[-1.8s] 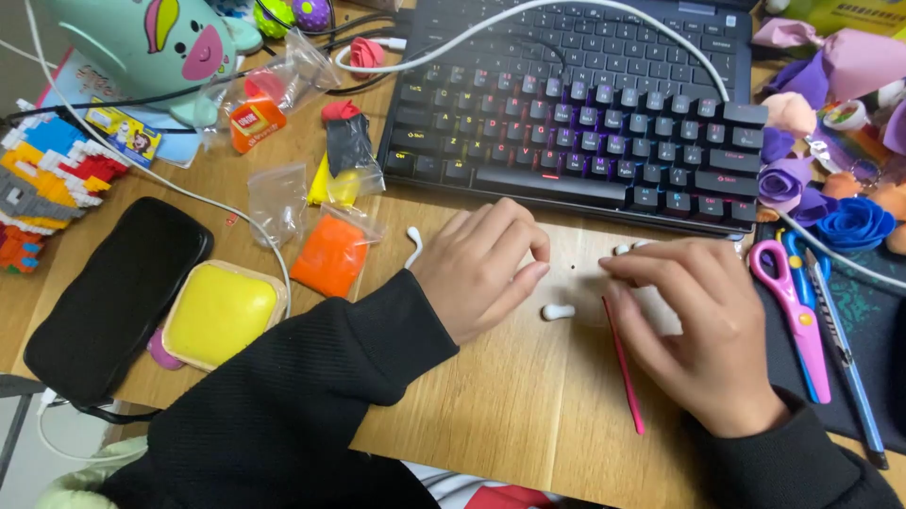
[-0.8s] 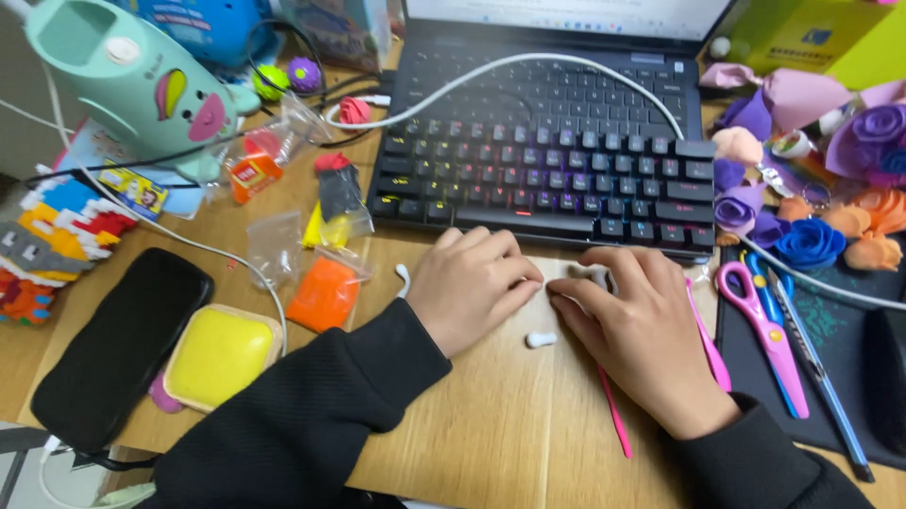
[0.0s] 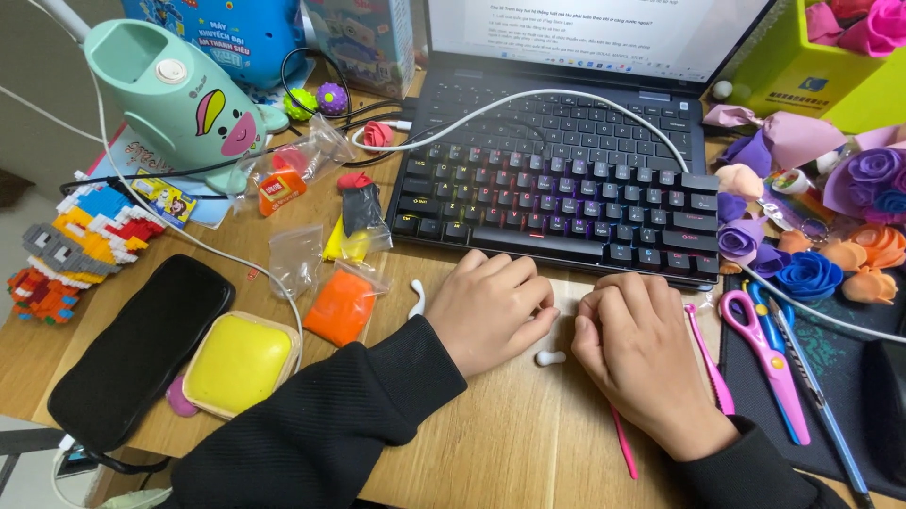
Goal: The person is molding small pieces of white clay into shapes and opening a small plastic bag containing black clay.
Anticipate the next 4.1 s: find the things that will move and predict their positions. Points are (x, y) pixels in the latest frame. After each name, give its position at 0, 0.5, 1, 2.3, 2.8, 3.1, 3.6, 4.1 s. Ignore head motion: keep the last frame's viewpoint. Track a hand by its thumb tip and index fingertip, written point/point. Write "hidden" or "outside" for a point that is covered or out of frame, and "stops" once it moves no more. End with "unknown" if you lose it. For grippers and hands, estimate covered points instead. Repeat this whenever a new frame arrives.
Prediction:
left hand: (552, 302)/(535, 307) (566, 301)/(571, 295) (574, 298)/(568, 295) (542, 295)/(531, 300) (537, 307)/(534, 309) stops
right hand: (581, 318)/(593, 314) (584, 308)/(588, 305) (585, 307)/(579, 303) (584, 317)/(568, 307) (580, 329)/(567, 322) (576, 331)/(566, 319) stops

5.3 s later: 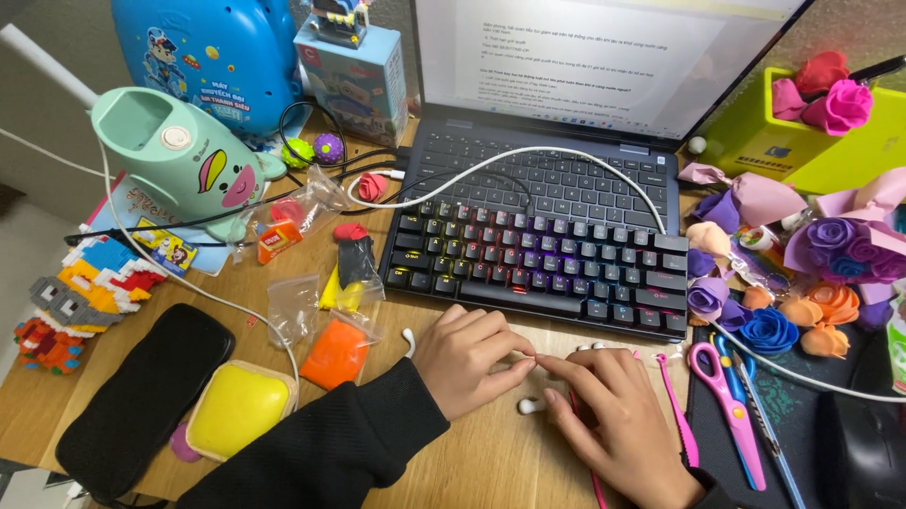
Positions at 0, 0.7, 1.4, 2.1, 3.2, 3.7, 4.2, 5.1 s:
bone-shaped white clay piece: (531, 406) (531, 406) (531, 406) (531, 406) (533, 402) (533, 397) (544, 382) (545, 377)
left hand: (532, 357)/(525, 356) (529, 350)/(522, 355) (531, 357)/(523, 364) (530, 362)/(524, 366) (531, 362)/(520, 368) (532, 359)/(523, 365) (542, 380)/(534, 364) (543, 389)/(536, 370)
right hand: (549, 395)/(540, 358) (527, 430)/(528, 375) (531, 422)/(535, 379) (531, 421)/(535, 378) (531, 412)/(530, 382) (533, 408)/(536, 387) (548, 393)/(546, 369) (550, 387)/(546, 362)

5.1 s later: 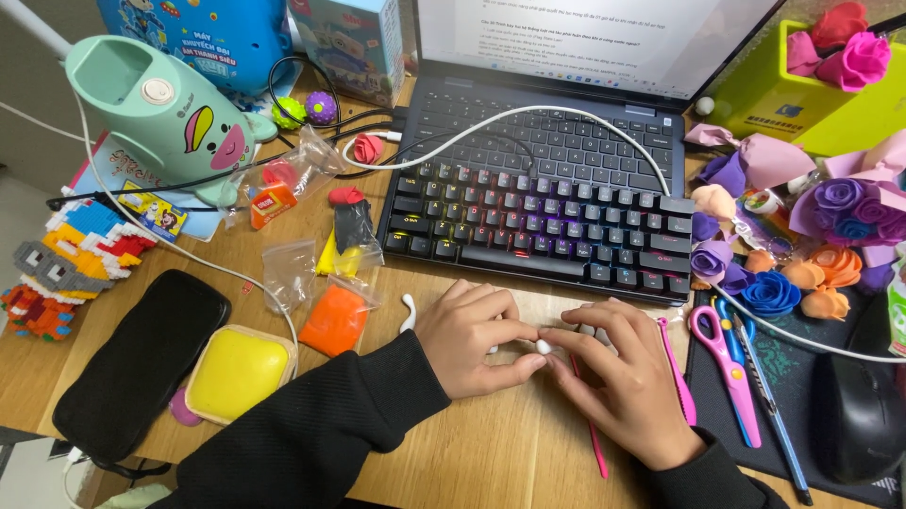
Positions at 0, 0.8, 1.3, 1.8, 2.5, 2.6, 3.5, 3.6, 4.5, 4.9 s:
bone-shaped white clay piece: (544, 346) (542, 346) (544, 348) (545, 349) (548, 323) (547, 323) (555, 337) (558, 341) (560, 349) (557, 349)
left hand: (543, 357)/(535, 339) (540, 355)/(534, 341) (542, 353)/(535, 343) (542, 356)/(538, 343) (535, 332)/(542, 322) (535, 338)/(543, 320) (539, 339)/(555, 329) (539, 344)/(553, 332) (549, 370)/(556, 336) (548, 360)/(548, 344)
right hand: (550, 356)/(546, 331) (549, 356)/(545, 331) (547, 358)/(548, 333) (549, 358)/(547, 335) (576, 350)/(587, 325) (575, 349)/(587, 324) (571, 359)/(564, 324) (571, 359)/(563, 329) (573, 352)/(559, 347) (592, 345)/(564, 324)

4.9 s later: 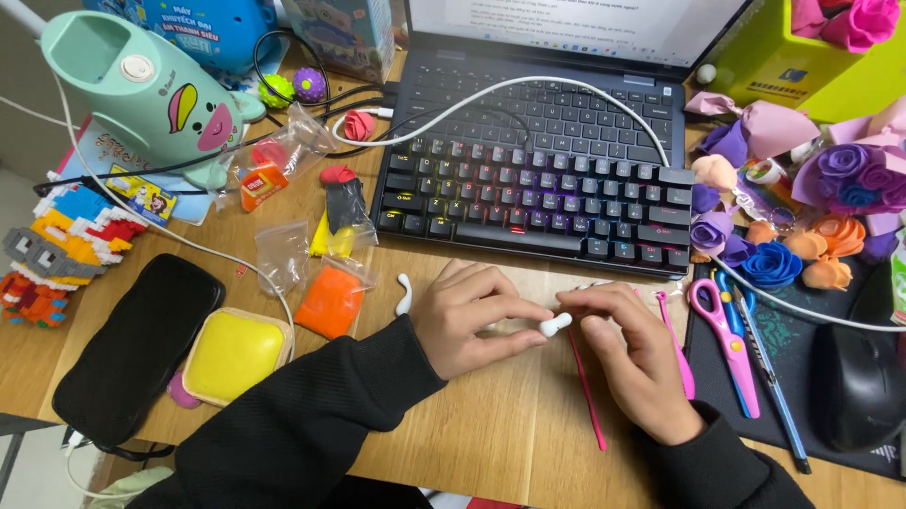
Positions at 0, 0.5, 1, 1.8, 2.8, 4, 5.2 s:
bone-shaped white clay piece: (555, 324) (550, 328) (548, 328) (549, 331) (545, 334) (486, 323) (483, 326)
left hand: (545, 334)/(545, 319) (545, 331)/(543, 319) (545, 332)/(549, 316) (546, 334)/(544, 319) (546, 336)/(545, 326) (479, 326)/(478, 307) (484, 332)/(461, 312)
right hand: (590, 319)/(562, 299) (570, 326)/(565, 313) (561, 329)/(562, 324) (557, 335)/(563, 325) (583, 324)/(583, 327) (530, 302)/(528, 294) (531, 285)/(546, 278)

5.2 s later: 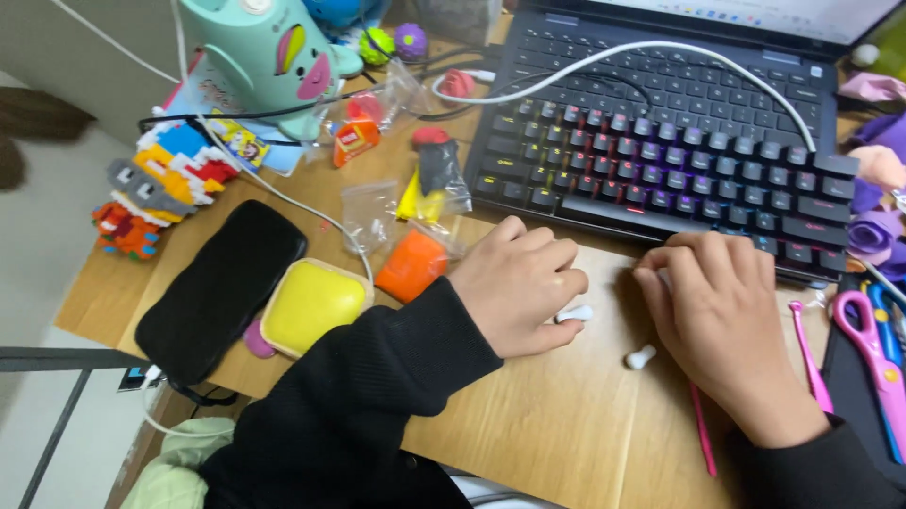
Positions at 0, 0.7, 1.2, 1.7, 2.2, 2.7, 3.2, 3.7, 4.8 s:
small plastic bag of black clay: (442, 170) (442, 170) (442, 170) (460, 170) (462, 176) (464, 171) (466, 149) (508, 169) (559, 311)
left hand: (581, 319)/(556, 293) (549, 256)/(536, 234) (435, 219)/(454, 151) (452, 212)/(467, 151) (471, 204)/(464, 148) (475, 196)/(459, 148) (489, 162)/(453, 134) (522, 189)/(489, 149) (542, 296)/(597, 281)
right hand: (638, 274)/(658, 267) (606, 281)/(605, 263) (624, 282)/(627, 272) (622, 288)/(612, 266) (625, 303)/(601, 268) (636, 306)/(613, 272) (625, 320)/(606, 295) (611, 307)/(608, 289) (632, 301)/(639, 298)

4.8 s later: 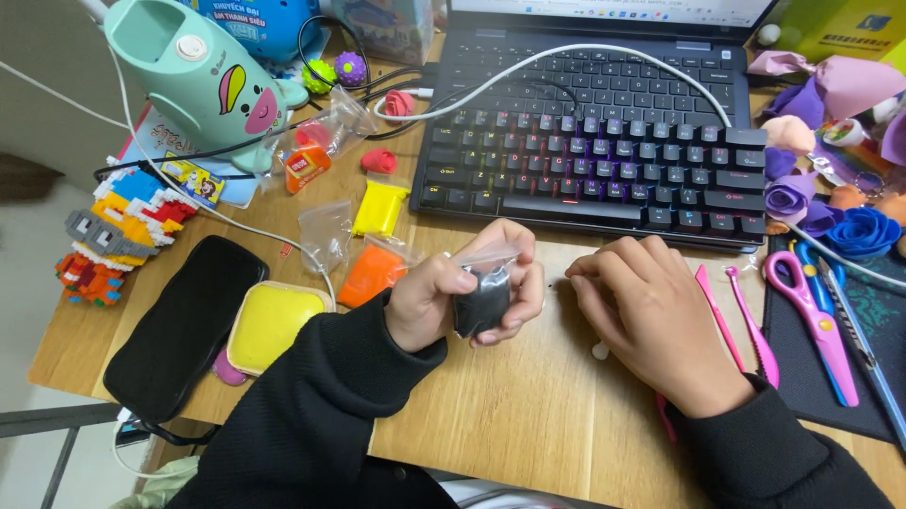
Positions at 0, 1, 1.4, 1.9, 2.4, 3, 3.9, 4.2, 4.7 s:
small plastic bag of black clay: (483, 294) (507, 267) (568, 270) (581, 280) (563, 269) (544, 237) (523, 221) (503, 221) (523, 230)
left hand: (472, 284)/(524, 264) (512, 315)/(544, 240) (553, 299)/(556, 219) (566, 310)/(567, 234) (550, 280)/(551, 224) (528, 243)/(531, 215) (514, 240)/(513, 197) (538, 253)/(512, 197) (536, 251)/(542, 216)
right hand: (575, 281)/(582, 278) (594, 286)/(585, 281) (603, 295)/(594, 267) (584, 298)/(582, 289) (612, 278)/(586, 287) (573, 292)/(576, 289) (565, 293)/(558, 276) (561, 296)/(572, 292) (559, 302)/(553, 283)

